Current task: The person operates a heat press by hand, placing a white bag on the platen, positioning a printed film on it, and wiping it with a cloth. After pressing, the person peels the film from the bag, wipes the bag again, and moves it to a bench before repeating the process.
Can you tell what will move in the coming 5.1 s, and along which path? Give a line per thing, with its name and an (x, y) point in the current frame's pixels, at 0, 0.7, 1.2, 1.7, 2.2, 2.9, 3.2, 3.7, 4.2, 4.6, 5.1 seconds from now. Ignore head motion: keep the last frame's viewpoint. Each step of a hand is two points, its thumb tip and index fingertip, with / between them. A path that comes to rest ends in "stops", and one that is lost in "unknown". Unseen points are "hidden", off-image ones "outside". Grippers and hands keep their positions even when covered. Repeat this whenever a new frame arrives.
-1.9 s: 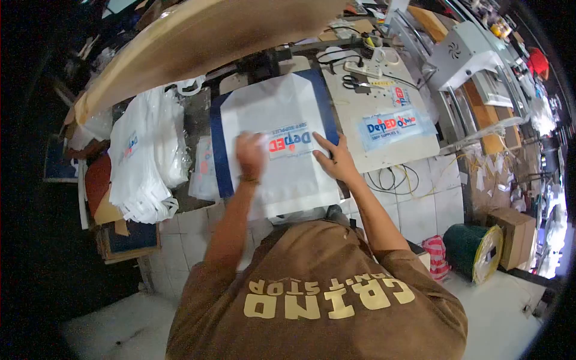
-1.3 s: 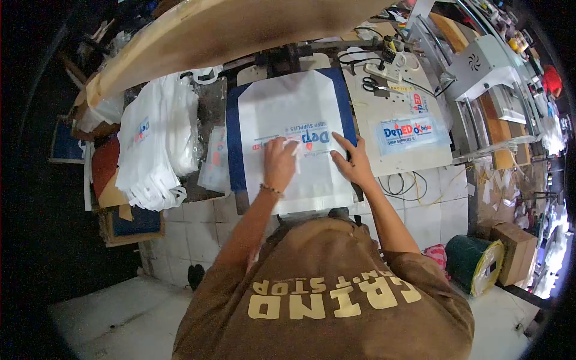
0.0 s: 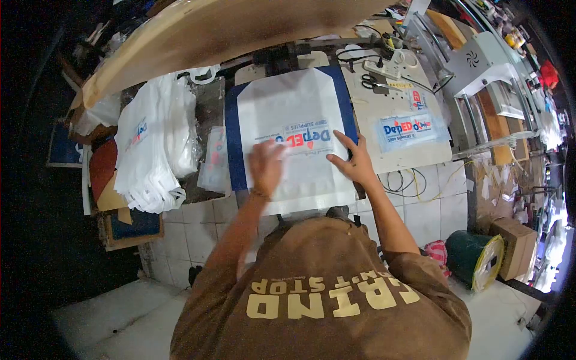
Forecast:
white wiping cloth: (278, 148) (317, 140) (326, 136) (326, 134) (272, 146) (329, 192) (326, 196) stops
left hand: (279, 153)/(280, 146) (310, 137)/(317, 131) (321, 125)/(320, 117) (320, 130)/(318, 122) (270, 148)/(267, 141) (254, 141)/(250, 131) (255, 140)/(251, 132) (278, 161)/(279, 158) (290, 167)/(291, 164) (275, 154)/(270, 142) (322, 151)/(319, 146)
right hand: (329, 157)/(338, 130) (330, 160)/(339, 130) (330, 160)/(340, 130) (329, 160)/(339, 129) (330, 160)/(338, 130) (321, 175)/(328, 172) (321, 176)/(326, 174) (321, 175)/(326, 173) (320, 175)/(326, 174) (321, 176)/(326, 174) (324, 176)/(330, 174)

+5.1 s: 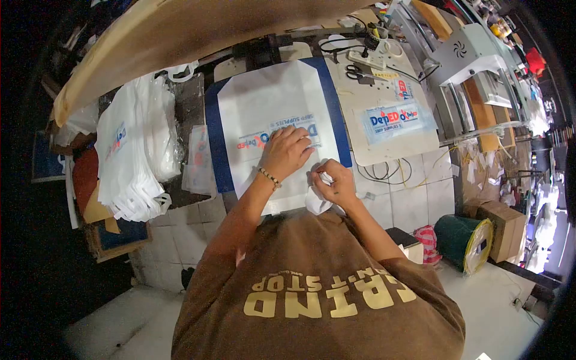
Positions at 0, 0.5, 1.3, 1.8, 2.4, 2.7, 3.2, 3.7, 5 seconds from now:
white wiping cloth: (318, 194) (319, 194) (318, 193) (318, 194) (319, 195) (319, 195) (318, 195) (312, 176) (312, 151)
clear printed transfer film: (268, 138) (288, 127) (289, 121) (289, 133) (288, 130) (288, 131) (289, 138) (277, 131) (277, 131)
left hand: (310, 147)/(307, 142) (286, 119)/(283, 120) (282, 118)/(279, 118) (290, 138)/(288, 127) (279, 127)/(275, 130) (274, 126)/(272, 129) (291, 148)/(291, 136) (286, 145)/(274, 121) (282, 127)/(266, 103)
right hand: (314, 173)/(320, 170) (313, 172)/(319, 170) (314, 172)/(318, 170) (313, 173)/(318, 170) (313, 173)/(318, 171) (314, 172)/(318, 171) (313, 173)/(318, 171) (303, 162)/(312, 158) (307, 133)/(310, 127)

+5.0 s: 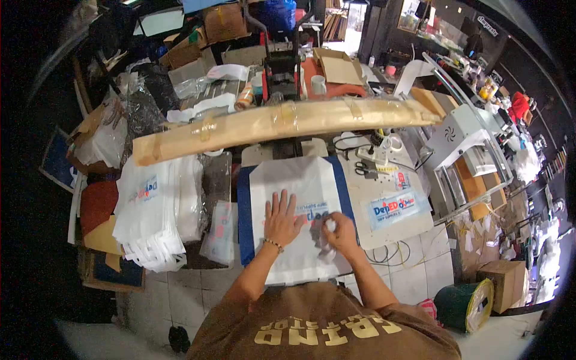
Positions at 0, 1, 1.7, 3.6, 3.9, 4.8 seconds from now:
white wiping cloth: (328, 237) (314, 251) (342, 270) (332, 159) (357, 266) (346, 327)
heat press upper platen with lever: (286, 122) (286, 122) (307, 121) (273, 124) (295, 117) (310, 234)
left hand: (303, 215)/(292, 194) (153, 229)/(186, 223) (289, 125)/(284, 95) outside unknown
right hand: (325, 222)/(327, 218) (308, 230)/(311, 222) (336, 258)/(341, 254) (312, 142)/(308, 101) (335, 252)/(347, 249) (335, 329)/(351, 316)

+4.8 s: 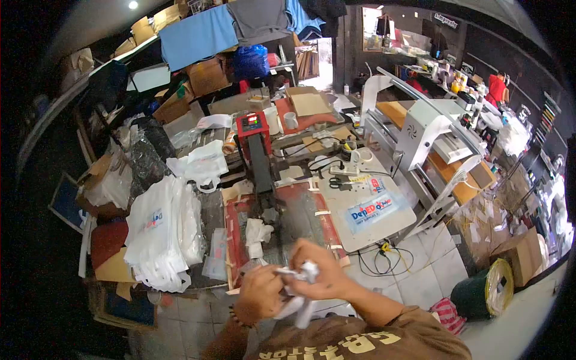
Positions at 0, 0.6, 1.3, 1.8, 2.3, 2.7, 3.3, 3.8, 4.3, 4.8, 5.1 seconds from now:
white wiping cloth: (301, 288) (291, 298) (290, 294) (324, 248) (362, 200) (355, 204) stops
heat press upper platen with lever: (279, 229) (274, 222) (274, 221) (285, 225) (289, 227) (280, 228) (270, 230) (265, 224) stops
left hand: (292, 289)/(279, 287) (292, 290)/(280, 285) (293, 292)/(281, 286) (292, 282)/(280, 286) (289, 279)/(279, 285) (289, 280)/(279, 286) (292, 286)/(284, 279) (271, 231)/(271, 227) (278, 219)/(277, 217) (279, 218)/(277, 216) (251, 220)/(244, 210)
right hand: (286, 283)/(297, 270) (274, 279)/(288, 278) (276, 281)/(290, 278) (325, 238)/(330, 225) (355, 192)/(372, 177) (317, 227)/(321, 221) (269, 282)/(270, 267) (263, 283)/(274, 273) (262, 287)/(275, 279) stops

